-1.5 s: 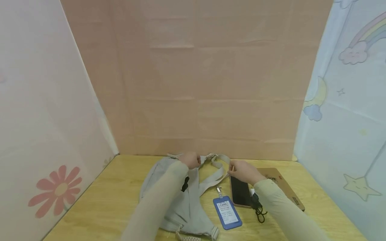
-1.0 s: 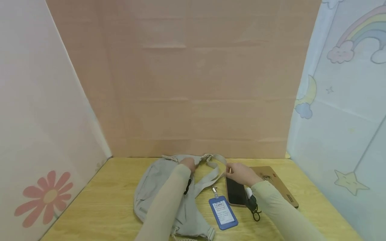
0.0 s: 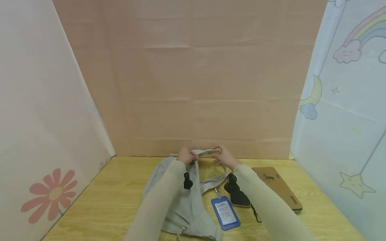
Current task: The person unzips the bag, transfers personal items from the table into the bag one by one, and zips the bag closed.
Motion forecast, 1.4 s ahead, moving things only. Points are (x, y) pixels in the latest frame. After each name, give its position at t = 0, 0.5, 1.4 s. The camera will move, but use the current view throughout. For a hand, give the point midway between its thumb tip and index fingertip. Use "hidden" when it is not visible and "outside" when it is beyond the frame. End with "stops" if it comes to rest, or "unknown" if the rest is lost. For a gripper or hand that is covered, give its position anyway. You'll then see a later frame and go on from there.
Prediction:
left hand: (201, 159) (201, 159) (207, 149)

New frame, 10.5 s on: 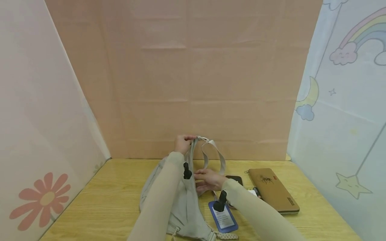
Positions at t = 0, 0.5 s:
left hand: (197, 139) (200, 159)

